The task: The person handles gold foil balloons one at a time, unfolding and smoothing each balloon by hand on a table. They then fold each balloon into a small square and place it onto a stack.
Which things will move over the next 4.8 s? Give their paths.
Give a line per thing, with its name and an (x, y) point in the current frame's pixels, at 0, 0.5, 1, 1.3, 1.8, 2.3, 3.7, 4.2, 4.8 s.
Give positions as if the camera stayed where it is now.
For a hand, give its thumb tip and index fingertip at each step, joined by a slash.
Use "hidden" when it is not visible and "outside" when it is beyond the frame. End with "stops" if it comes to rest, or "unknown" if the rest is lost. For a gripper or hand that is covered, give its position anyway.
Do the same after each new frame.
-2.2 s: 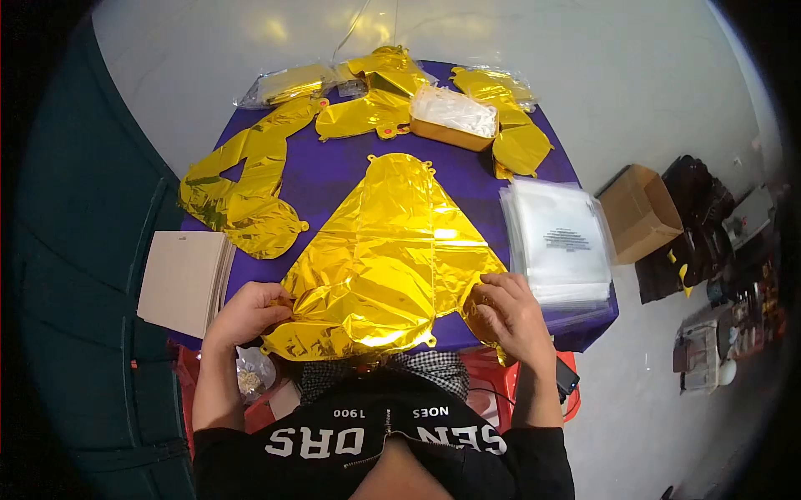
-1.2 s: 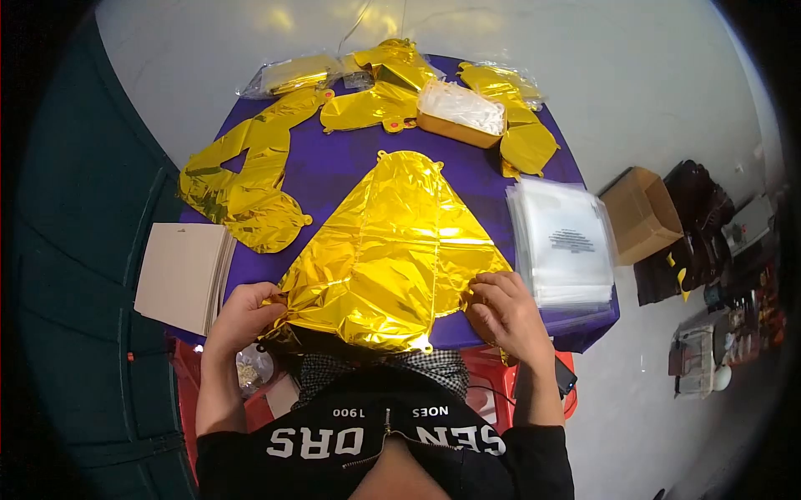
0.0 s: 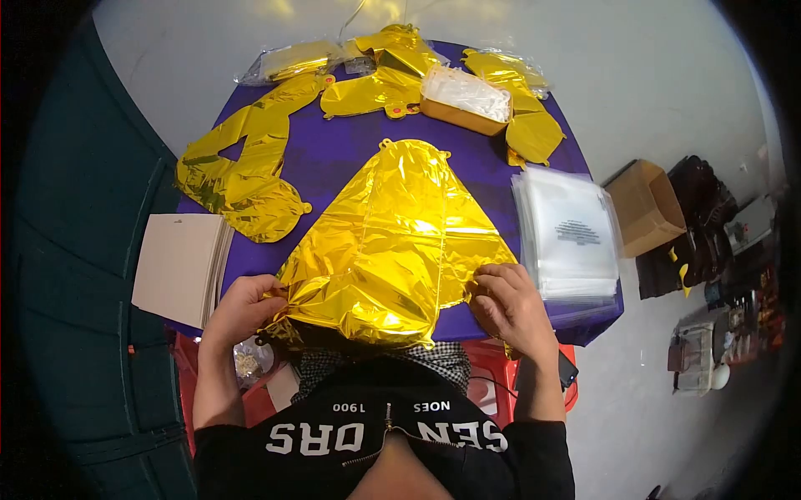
right hand: (484, 299)/(484, 281) (486, 299)/(486, 281) (486, 301)/(487, 282) (486, 300)/(487, 282) (487, 302)/(486, 281) (488, 305)/(487, 282) (448, 291)/(438, 250) (459, 281)/(451, 239) (510, 267)/(511, 231)

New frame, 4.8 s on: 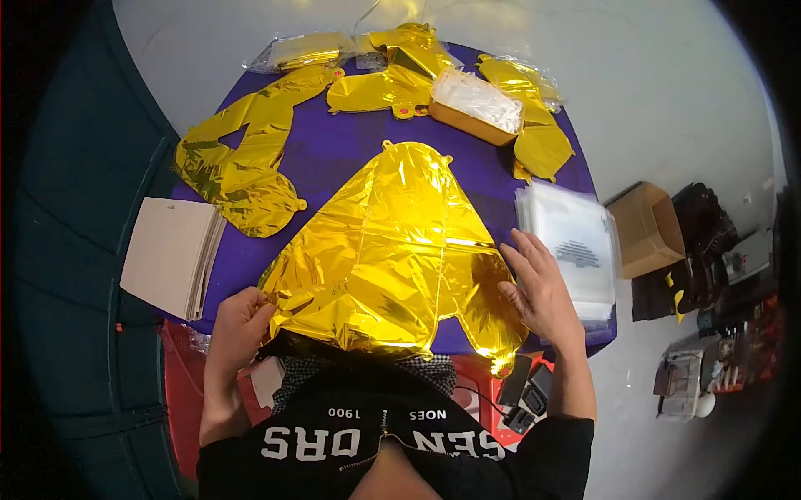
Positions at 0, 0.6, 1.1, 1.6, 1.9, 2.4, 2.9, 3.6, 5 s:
gold foil letter balloon: (534, 114) (534, 114) (534, 114) (538, 110) (539, 106) (554, 117) (613, 92) (548, 132) (579, 114)
left hand: (270, 306)/(266, 317) (271, 311)/(259, 313) (362, 299)/(346, 271) (522, 162)/(506, 174) (523, 151)/(514, 153) (552, 109)/(546, 119) (626, 44)/(629, 58) (507, 100)/(504, 115) (553, 38)/(555, 39)
right hand: (505, 285)/(510, 249) (515, 284)/(518, 252) (547, 198)/(547, 194) (528, 168)/(532, 163) (525, 164)/(529, 162) (544, 151)/(543, 150) (535, 152)/(537, 154) (618, 110)/(587, 103) (651, 90)/(635, 78)

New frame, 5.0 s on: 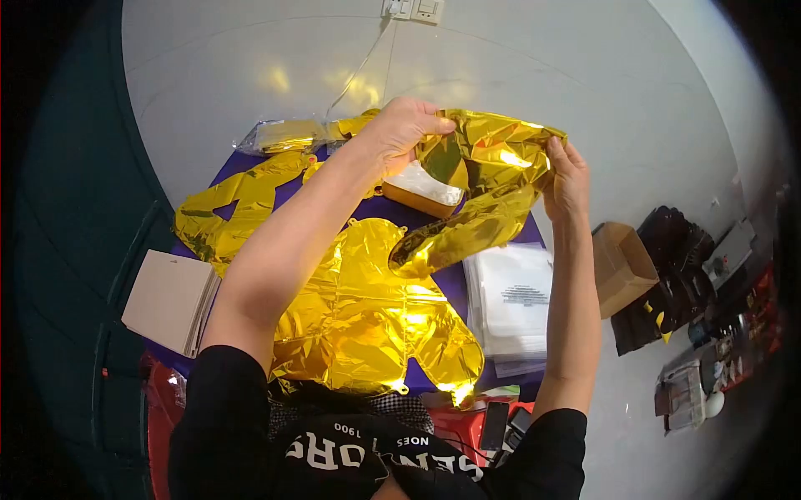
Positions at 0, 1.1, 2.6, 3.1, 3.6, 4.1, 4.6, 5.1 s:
gold foil letter balloon: (494, 175) (448, 135) (322, 122) (350, 181) (323, 218) (451, 208) (428, 341) (339, 303)
left hand: (456, 122)/(461, 122) (359, 37)/(360, 51) (280, 112)/(302, 113) (252, 150)/(268, 150) (225, 195)/(235, 200) (278, 413)/(322, 313) (302, 411)/(310, 402) (287, 383)/(301, 375)
right hand: (552, 138)/(539, 132) (542, 144)/(535, 142) (466, 93)/(412, 110) (467, 184)/(457, 91) (484, 172)/(474, 145) (650, 40)/(628, 19) (545, 105)/(538, 117) (402, 193)/(403, 200)

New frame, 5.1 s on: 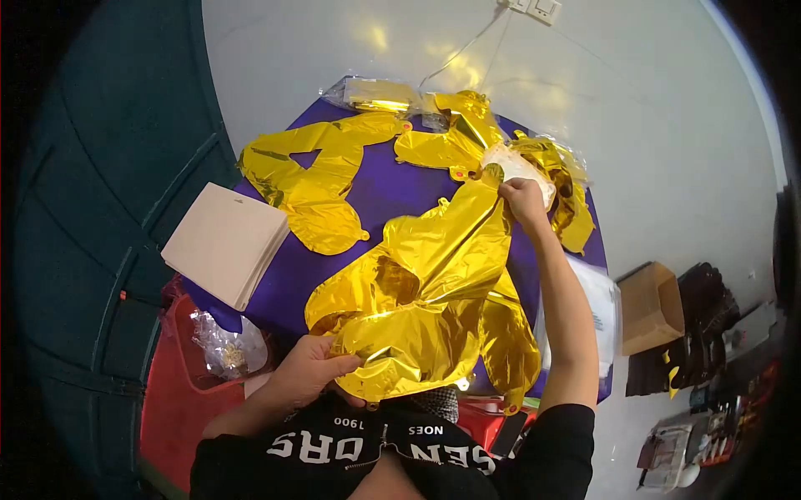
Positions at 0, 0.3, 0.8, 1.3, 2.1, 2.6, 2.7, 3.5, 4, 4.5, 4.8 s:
gold foil letter balloon: (432, 287) (430, 289) (439, 301) (435, 307) (434, 306) (433, 306) (434, 305) (422, 303) stops
left hand: (360, 362)/(373, 355) (363, 344)/(372, 338) (361, 338)/(369, 340) (354, 346)/(362, 347) (358, 353)/(364, 351) (357, 352)/(364, 350) (358, 351)/(365, 350) (356, 351)/(360, 354) (270, 330)/(280, 351) (330, 365)/(341, 360) (328, 367)/(339, 360)
right hand: (502, 186)/(500, 193) (507, 195)/(509, 196) (571, 280)/(557, 276) (572, 307)/(560, 303) (559, 311)/(546, 308) (544, 313)/(533, 310) (540, 315)/(530, 312) (427, 357)/(443, 301) unknown

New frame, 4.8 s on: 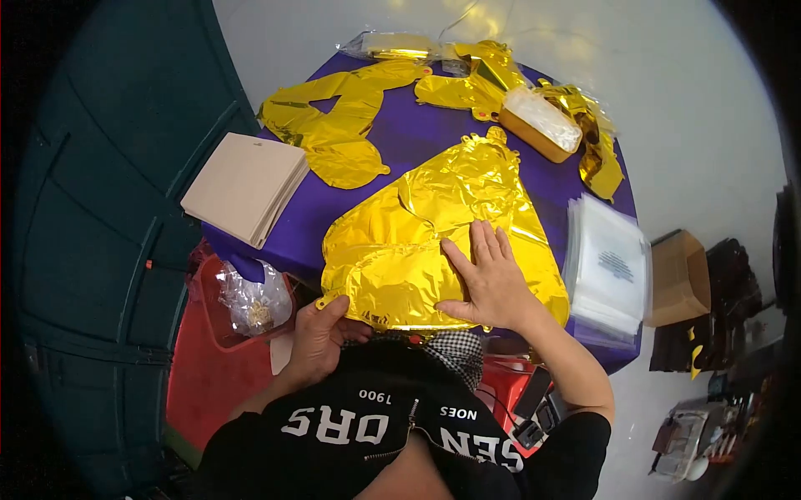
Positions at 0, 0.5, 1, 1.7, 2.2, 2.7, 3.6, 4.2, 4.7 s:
gold foil letter balloon: (438, 235) (441, 234) (446, 231) (447, 232) (448, 231) (455, 227) (459, 225) (466, 228) (462, 221)
left hand: (343, 301)/(355, 295) (384, 309)/(379, 290) (407, 329)/(394, 285) (398, 314)/(396, 292) (391, 316)/(399, 299) (429, 322)/(432, 271) (427, 305)/(435, 274) (430, 309)/(435, 275) (430, 313)/(434, 276)

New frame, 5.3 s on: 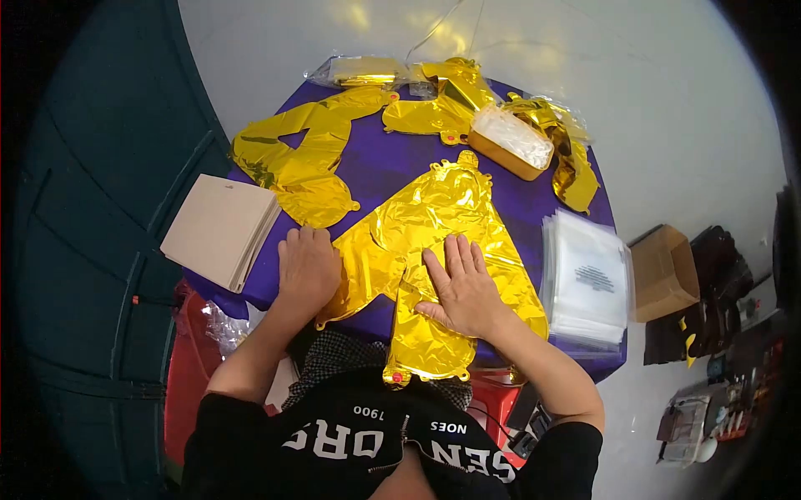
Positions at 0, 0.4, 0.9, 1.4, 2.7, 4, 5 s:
gold foil letter A balloon: (382, 250) (380, 247) (378, 247) (380, 244) (447, 276) (453, 264) (452, 264)
left hand: (333, 248)/(325, 240) (340, 244)/(332, 241) (360, 230)/(354, 231) (385, 223)/(386, 225) (454, 247)/(454, 207) (418, 179)/(421, 169) (424, 209)/(423, 180)
right hand: (419, 306)/(432, 251) (419, 307)/(433, 250) (419, 309)/(433, 252) (419, 309)/(434, 252) (437, 313)/(424, 275) (484, 271)/(482, 244) (466, 224)/(442, 208)

